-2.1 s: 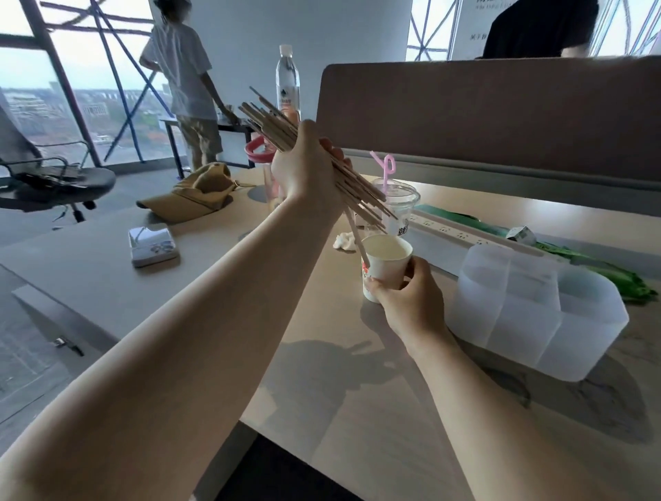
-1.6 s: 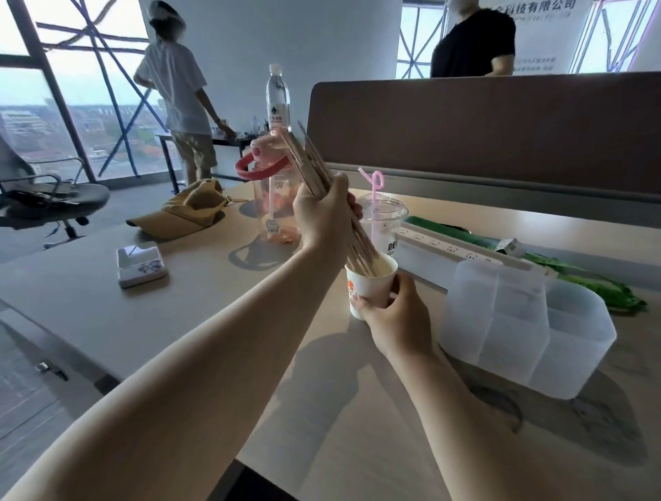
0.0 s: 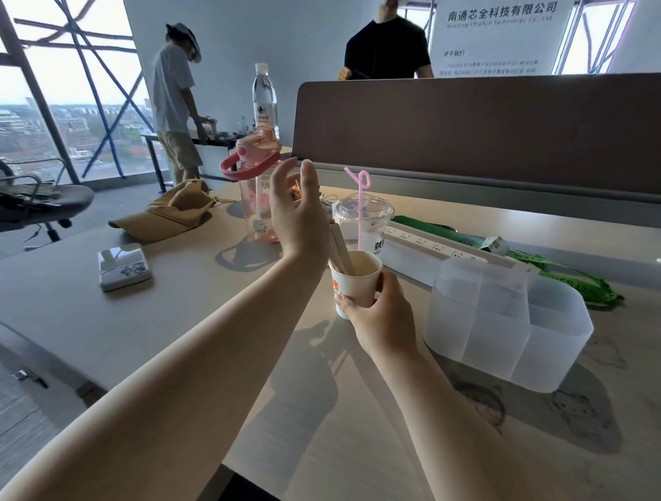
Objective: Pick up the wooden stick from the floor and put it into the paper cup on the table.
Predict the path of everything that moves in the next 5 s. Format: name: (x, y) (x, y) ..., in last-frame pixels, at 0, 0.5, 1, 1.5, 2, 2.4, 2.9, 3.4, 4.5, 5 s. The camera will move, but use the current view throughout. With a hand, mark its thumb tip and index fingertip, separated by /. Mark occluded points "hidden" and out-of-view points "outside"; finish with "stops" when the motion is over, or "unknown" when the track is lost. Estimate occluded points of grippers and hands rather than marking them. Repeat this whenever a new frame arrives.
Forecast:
left hand: (306, 161)/(301, 160) (321, 193)/(334, 192) (119, 388)/(119, 399) outside outside outside outside outside unknown
right hand: (337, 293)/(368, 279) (338, 296)/(373, 275) (132, 495)/(125, 490) outside outside outside outside outside outside outside

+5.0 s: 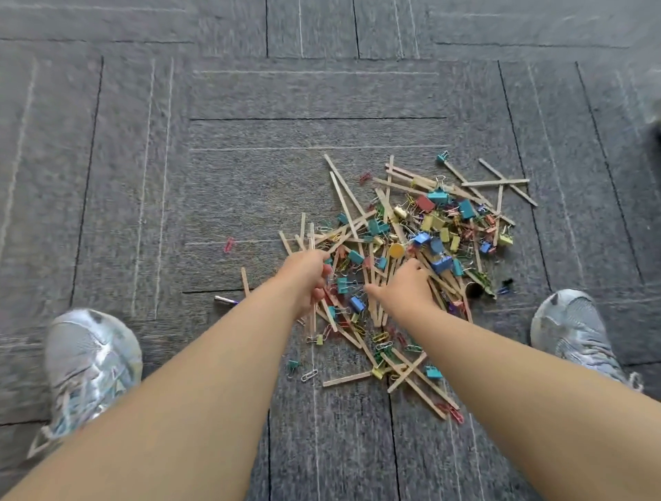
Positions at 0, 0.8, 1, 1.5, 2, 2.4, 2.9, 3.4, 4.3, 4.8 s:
bundle of wooden sticks: (312, 274) (428, 248) (416, 271) (380, 281) (366, 283) (381, 278) (361, 270) (375, 280) (383, 280) (382, 277)
left hand: (325, 260)/(332, 265) (486, 234)/(472, 265) (423, 236)/(438, 267) (400, 243)/(396, 262) (385, 258)/(383, 269) (418, 232)/(402, 258) (388, 240)/(371, 258) (391, 255)/(397, 268) (411, 250)/(408, 269) (390, 233)/(402, 251)
right hand: (363, 281)/(411, 265) (441, 277)/(425, 273) (413, 279)/(406, 290) (419, 311)/(439, 287) (442, 297)/(447, 296) (408, 286)/(411, 291) (421, 275)/(428, 286) (458, 287)/(462, 284) (418, 280)/(419, 287) (411, 285)/(408, 295)

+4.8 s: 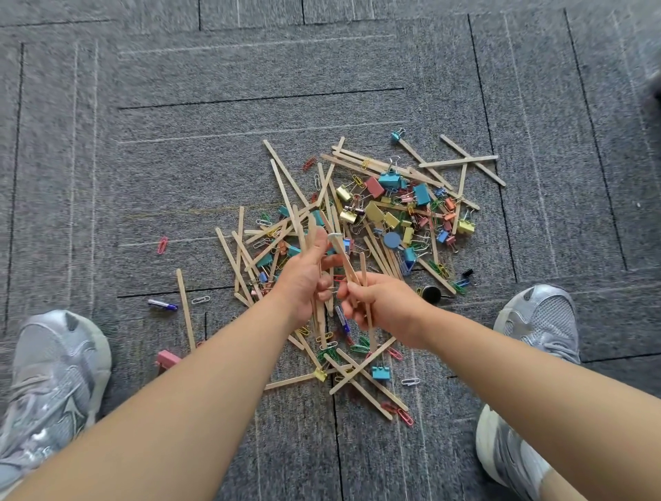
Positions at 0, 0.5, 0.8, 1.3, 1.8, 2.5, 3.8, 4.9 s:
bundle of wooden sticks: (316, 277) (275, 260) (307, 279) (304, 278) (303, 283) (302, 277) (286, 261) (192, 258)
light blue round clip: hidden (275, 214) (233, 196) stops
left hand: (321, 228)/(341, 247) (277, 216)/(289, 225) (330, 234)/(333, 249) (312, 239)/(329, 256) (300, 232)/(326, 257) (290, 223)/(321, 259) (289, 225)/(302, 238) (214, 200)/(217, 231)
right hand: (345, 285)/(338, 297) (348, 301)/(344, 312) (337, 297)/(334, 309) (359, 266)/(352, 271) (372, 273)/(400, 266) (364, 287)/(365, 299) (319, 282)/(312, 301) (194, 243)/(202, 247)

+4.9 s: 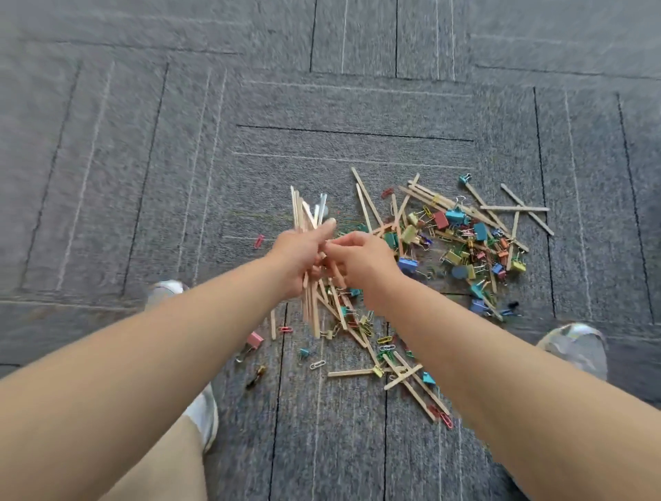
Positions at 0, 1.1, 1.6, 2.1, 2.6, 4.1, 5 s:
bundle of wooden sticks: (309, 258) (256, 317) (249, 302) (235, 307) (238, 317) (235, 312) (253, 294)
left hand: (337, 217)/(329, 240) (270, 280)/(272, 298) (265, 255)/(279, 274) (252, 272)/(253, 287) (264, 275)/(273, 287) (255, 280)/(263, 299) (263, 244)/(270, 263)
right hand: (319, 248)/(323, 252) (320, 262)/(323, 275) (266, 273)/(259, 284) (301, 283)/(291, 285) (281, 281)/(281, 282) (258, 296)/(271, 314) (302, 244)/(301, 255)

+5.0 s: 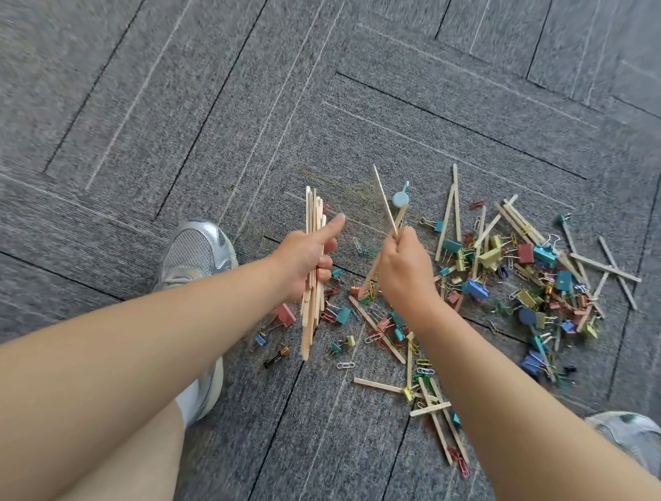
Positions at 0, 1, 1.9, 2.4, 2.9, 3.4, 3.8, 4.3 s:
bundle of wooden sticks: (313, 269) (308, 267) (316, 289) (334, 282) (307, 270) (281, 282) (289, 292) (300, 308)
left hand: (347, 216)/(338, 239) (342, 205)/(338, 239) (365, 253)/(354, 273) (381, 235)/(369, 263) (324, 231)/(323, 246) (311, 225)/(312, 254) (315, 241)/(310, 266) (341, 273)/(331, 284)
right hand: (388, 230)/(380, 242) (327, 249)/(321, 262) (406, 290)/(442, 299) (369, 259)/(362, 266) (325, 288)/(332, 278) (328, 283)/(330, 272) (410, 307)/(422, 309) (400, 319)/(397, 319)

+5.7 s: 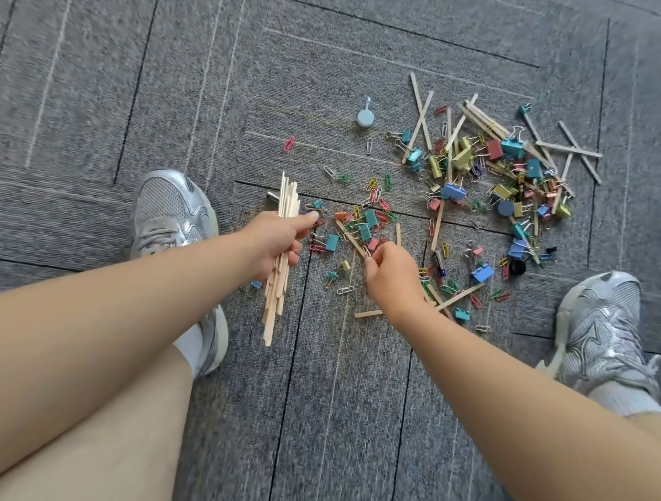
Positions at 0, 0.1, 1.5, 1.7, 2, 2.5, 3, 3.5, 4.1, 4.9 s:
bundle of wooden sticks: (280, 254) (285, 258) (306, 262) (306, 262) (332, 278) (331, 297) (343, 304) (340, 304) (351, 300) (332, 269)
small bunch of wooden sticks: hidden hidden (392, 259) (379, 290) (440, 279) (463, 284) (469, 293) (475, 311) (450, 304) (381, 278)
left hand: (321, 217)/(308, 229) (327, 222)/(316, 232) (349, 240)/(341, 241) (351, 240)/(341, 240) (374, 257)/(368, 253) (376, 280)/(368, 278) (389, 283)/(378, 284) (385, 280)/(376, 286) (394, 275)/(386, 280) (381, 215)/(367, 244)
right hand: (371, 254)/(370, 257) (366, 256)/(366, 254) (393, 277)/(394, 274) (381, 303)/(391, 303) (439, 295)/(439, 300) (456, 300)/(455, 305) (448, 285)/(460, 297) (475, 296)/(468, 311) (449, 292)/(453, 309) (361, 251)/(350, 262)

